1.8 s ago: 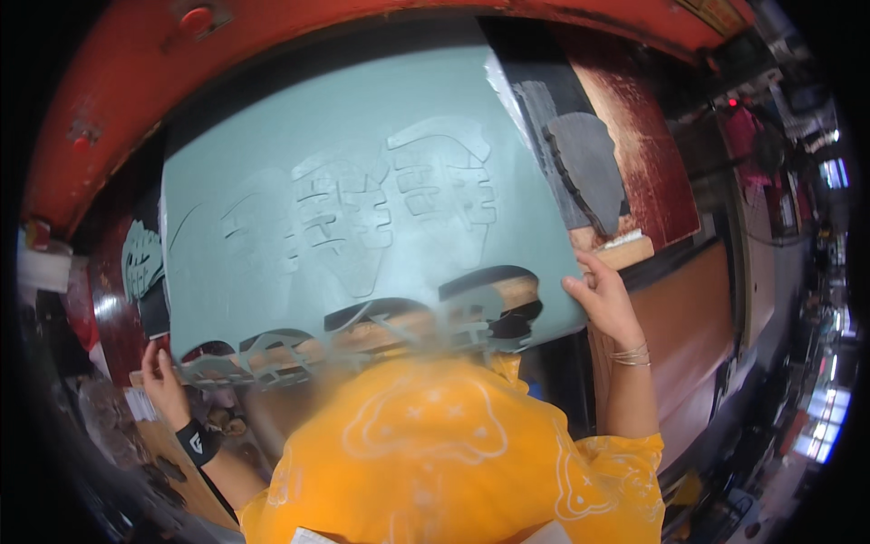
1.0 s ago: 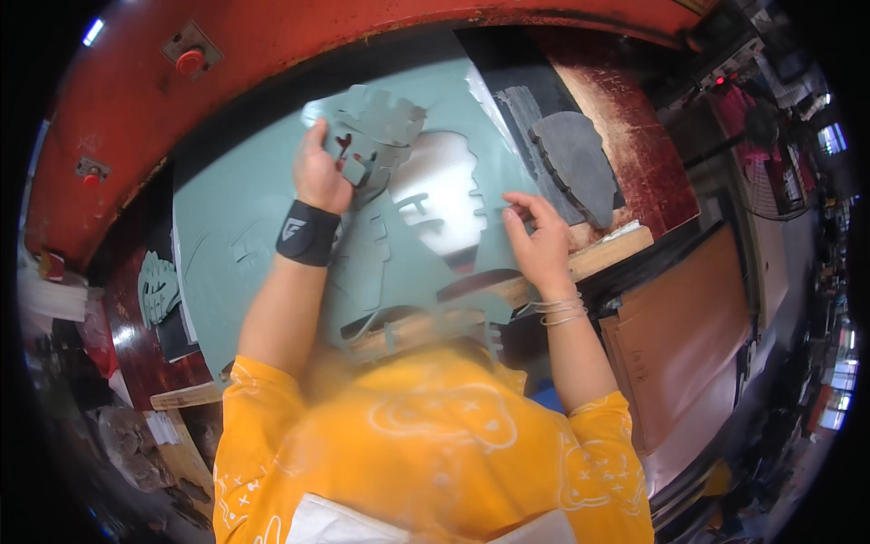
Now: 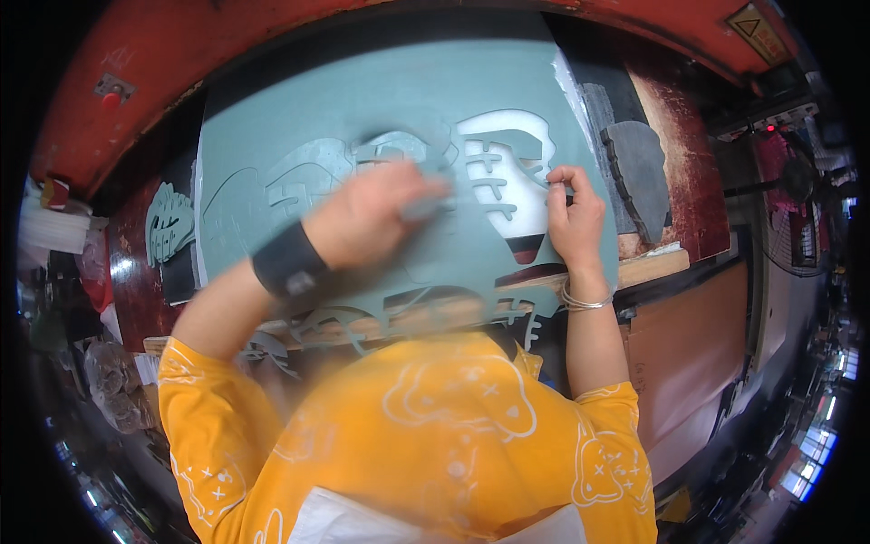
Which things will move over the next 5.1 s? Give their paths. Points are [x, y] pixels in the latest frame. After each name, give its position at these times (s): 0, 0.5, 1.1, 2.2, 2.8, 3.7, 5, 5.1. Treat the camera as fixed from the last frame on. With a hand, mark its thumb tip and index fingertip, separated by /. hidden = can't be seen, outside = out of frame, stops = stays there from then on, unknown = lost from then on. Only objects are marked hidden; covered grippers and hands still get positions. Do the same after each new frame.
large green sheet: [394, 170] [375, 172] [375, 172] [346, 193] [289, 194] [289, 194] [317, 194] [317, 195]
bunch of green cut pieces: [408, 184] [424, 197] [380, 84] [339, 202] [290, 132] [317, 121] [274, 232] [271, 228]
left hand: [407, 213]/[446, 182] [420, 183]/[441, 162] [321, 33]/[360, 34] [321, 265]/[347, 243] [229, 116]/[263, 103] [283, 115]/[304, 113] [274, 294]/[282, 260] [271, 282]/[281, 253]
right hand: [557, 183]/[553, 176] [559, 178]/[566, 159] [448, 201]/[442, 194] [469, 206]/[462, 201] [349, 179]/[348, 130] [300, 163]/[307, 142] [332, 273]/[330, 265] [332, 272]/[330, 265]

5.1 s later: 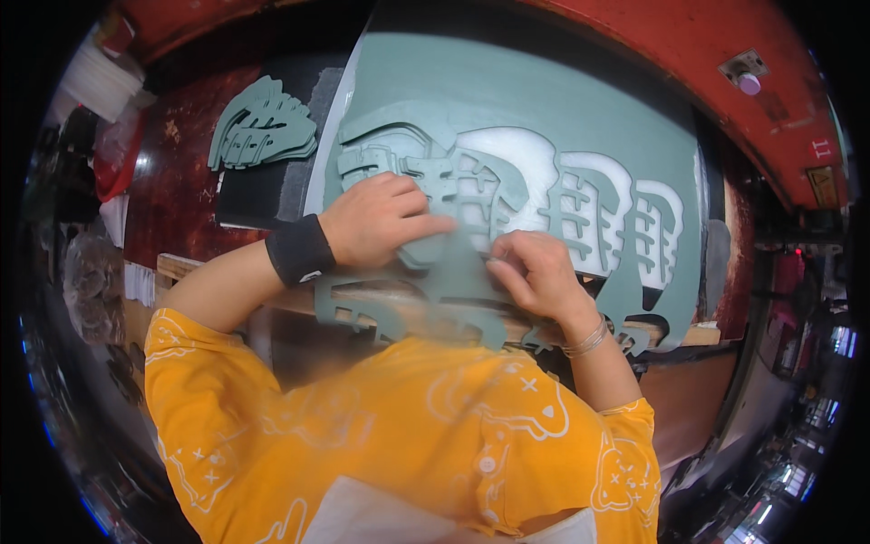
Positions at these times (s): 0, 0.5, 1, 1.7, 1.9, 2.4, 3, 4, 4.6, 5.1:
large green sheet: [523, 184] [529, 163] [529, 163] [529, 163] [529, 163] [529, 163] [486, 163] [530, 169] [579, 212] [571, 204]
bunch of green cut pieces: [401, 184] [371, 85] [386, 72] [392, 76] [395, 73] [389, 65] [234, 12] [255, 126] stops
left hand: [410, 248]/[444, 222] [335, 44]/[383, 40] [397, 64]/[401, 62] [397, 56]/[401, 63] [399, 53]/[404, 61] [382, 19]/[388, 35] outside [320, 213]/[302, 178] [313, 204]/[301, 176] [390, 191]/[392, 158]
right hand: [496, 263]/[500, 256] [421, 156]/[443, 114] [399, 109]/[421, 81] [401, 129]/[416, 104] [407, 118]/[426, 92] [414, 130]/[420, 120] [456, 247]/[457, 231] [687, 296]/[700, 281] [683, 323]/[688, 308] [691, 279]/[714, 249]

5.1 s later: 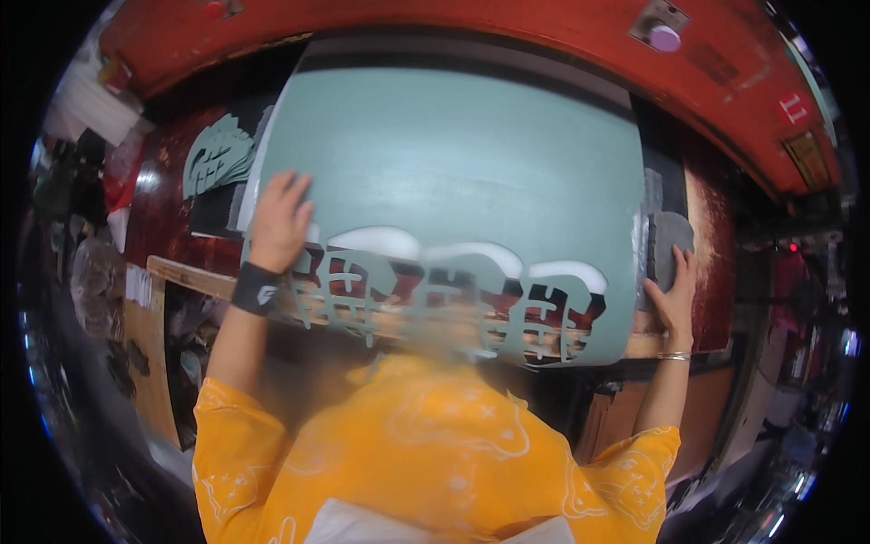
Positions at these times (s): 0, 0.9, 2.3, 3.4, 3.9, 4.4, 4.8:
large green sheet: [455, 204] [364, 167] [381, 216] [396, 278] [411, 276] [411, 270] [387, 190]
grey cutting die: [670, 252] [327, 141] [336, 153] hidden hidden hidden [325, 161]
dark red sliding press table with wooden edge: [435, 218] [435, 218] [416, 232] [407, 232] [404, 230] [388, 233] [381, 215]
left hand: [307, 206]/[307, 178] [289, 226]/[282, 203] [310, 290]/[306, 282] [316, 277]/[308, 279] [314, 275]/[310, 274] [316, 275]/[309, 276] [268, 195]/[266, 171]
right hand: [651, 284]/[677, 249] [324, 193]/[332, 144] [405, 206]/[425, 176] [754, 226]/[786, 250] [443, 323]/[451, 292] [433, 332]/[454, 294] [321, 207]/[332, 141]

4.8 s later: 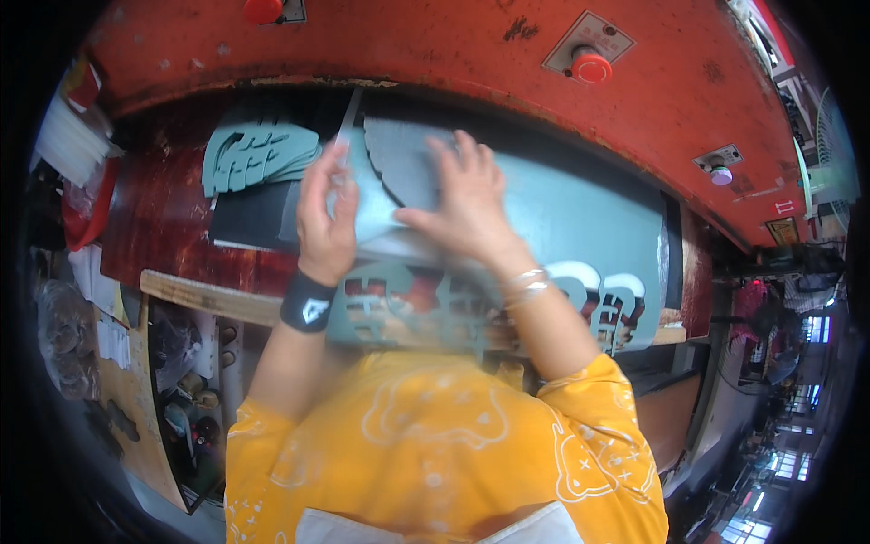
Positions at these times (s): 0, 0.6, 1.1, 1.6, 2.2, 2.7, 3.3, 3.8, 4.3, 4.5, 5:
large green sheet: [517, 224] [517, 224] [517, 224] [508, 243] [510, 270] [513, 265] [515, 213] [515, 213] [521, 242] [521, 265] [517, 294]
grey cutting die: [412, 163] [496, 141] [507, 158] [493, 211] [493, 211] [493, 211] [509, 158] [569, 185] [550, 220] stops
dark red sliding press table with wooden edge: [449, 231] [449, 231] [449, 231] [465, 259] [471, 272] [476, 270] [494, 224] [494, 224] [508, 264] [508, 280] [511, 305]
left hand: [366, 192]/[353, 163] [385, 164]/[372, 139] [386, 167]/[373, 142] [451, 306]/[449, 302] [437, 287]/[429, 279] [431, 288]/[427, 282] [418, 186]/[431, 154] [419, 186]/[432, 154] [472, 304]/[470, 299] [482, 325]/[479, 321] [476, 313]/[464, 315]
right hand: [411, 214]/[437, 142] [485, 197]/[499, 149] [478, 215]/[495, 170] [732, 185]/[752, 205] [530, 332]/[537, 315] [536, 339]/[541, 322] [502, 218]/[518, 166] [551, 231]/[564, 193] [690, 194]/[721, 196] [729, 188]/[752, 203] [562, 334]/[576, 307]

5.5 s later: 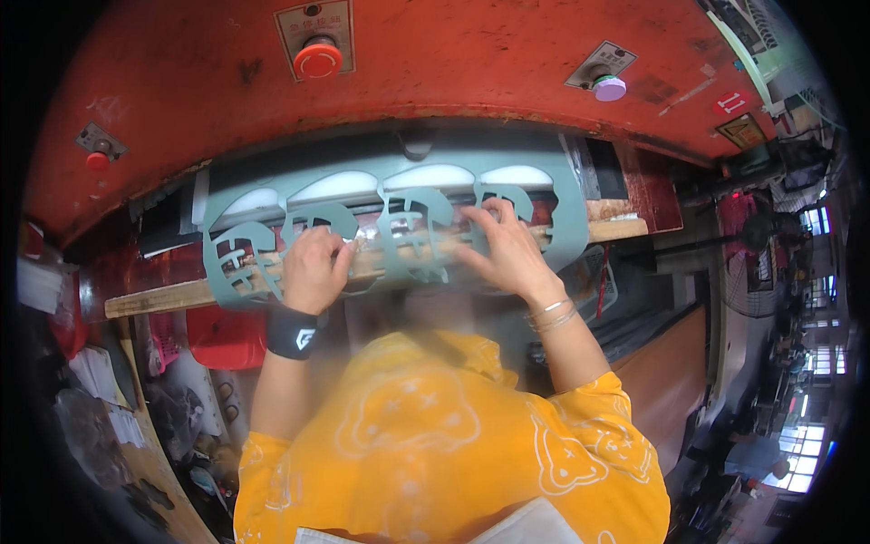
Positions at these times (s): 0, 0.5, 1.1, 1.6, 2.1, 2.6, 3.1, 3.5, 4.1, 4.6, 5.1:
large green sheet: [387, 204] [386, 137] [386, 137] [386, 137] [397, 197] [411, 225] [404, 201] [416, 259] [416, 259] [399, 270] [475, 318]
grey cutting die: [416, 140] [419, 99] [505, 87] [501, 106] [505, 142] [505, 142] [505, 142] [523, 187] [633, 244] [627, 263] [623, 270]
dark red sliding press table with wooden edge: [381, 224] [383, 162] [383, 162] [383, 162] [395, 226] [404, 233] [401, 222] [395, 283] stops
left hand: [350, 246]/[338, 256] [361, 137]/[353, 102] [360, 147]/[358, 110] [350, 154]/[350, 126] [360, 253]/[354, 252] [359, 247]/[349, 251] [358, 244]/[345, 252] [450, 269]/[447, 224] [404, 298]/[383, 242] [219, 371]/[210, 355] [441, 348]/[466, 324]
right hand: [464, 254]/[466, 212] [399, 148]/[418, 94] [510, 112]/[508, 86] [499, 136]/[512, 106] [593, 46]/[644, 54] [502, 254]/[510, 229] [497, 262]/[509, 228] [504, 237]/[530, 197] [639, 267]/[634, 241] [607, 298]/[616, 278] [599, 326]/[606, 307]

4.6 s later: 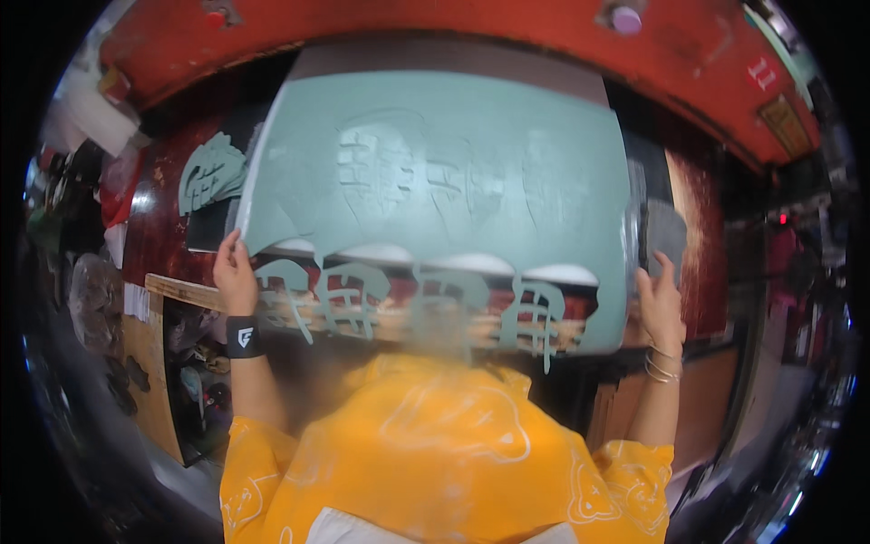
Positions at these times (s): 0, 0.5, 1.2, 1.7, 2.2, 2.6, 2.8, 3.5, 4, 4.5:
large green sheet: [435, 204] [487, 235] [479, 220] [486, 224] [461, 227] [447, 221] [440, 220] [423, 218] [407, 220] [407, 223]
bunch of green cut pieces: [555, 184] [555, 184] [529, 146] [530, 175] [441, 50] [447, 207] [454, 208] [470, 152] [422, 183] [378, 214]
left hand: [239, 247]/[237, 234] [447, 256]/[476, 234] [539, 136]/[551, 137] [545, 130]/[560, 142] [462, 64]/[492, 55] [438, 287]/[480, 270] [474, 236]/[502, 222] [457, 98]/[481, 113] [373, 24]/[394, 21] [363, 288]/[398, 270]
right hand: [637, 277]/[650, 260] [622, 295]/[632, 277] [594, 258]/[599, 250] [576, 211]/[588, 207] [585, 258]/[584, 253] [586, 256]/[586, 250] [584, 253]/[589, 244] [475, 204]/[481, 191] [481, 259]/[476, 253] [484, 249]/[480, 244]

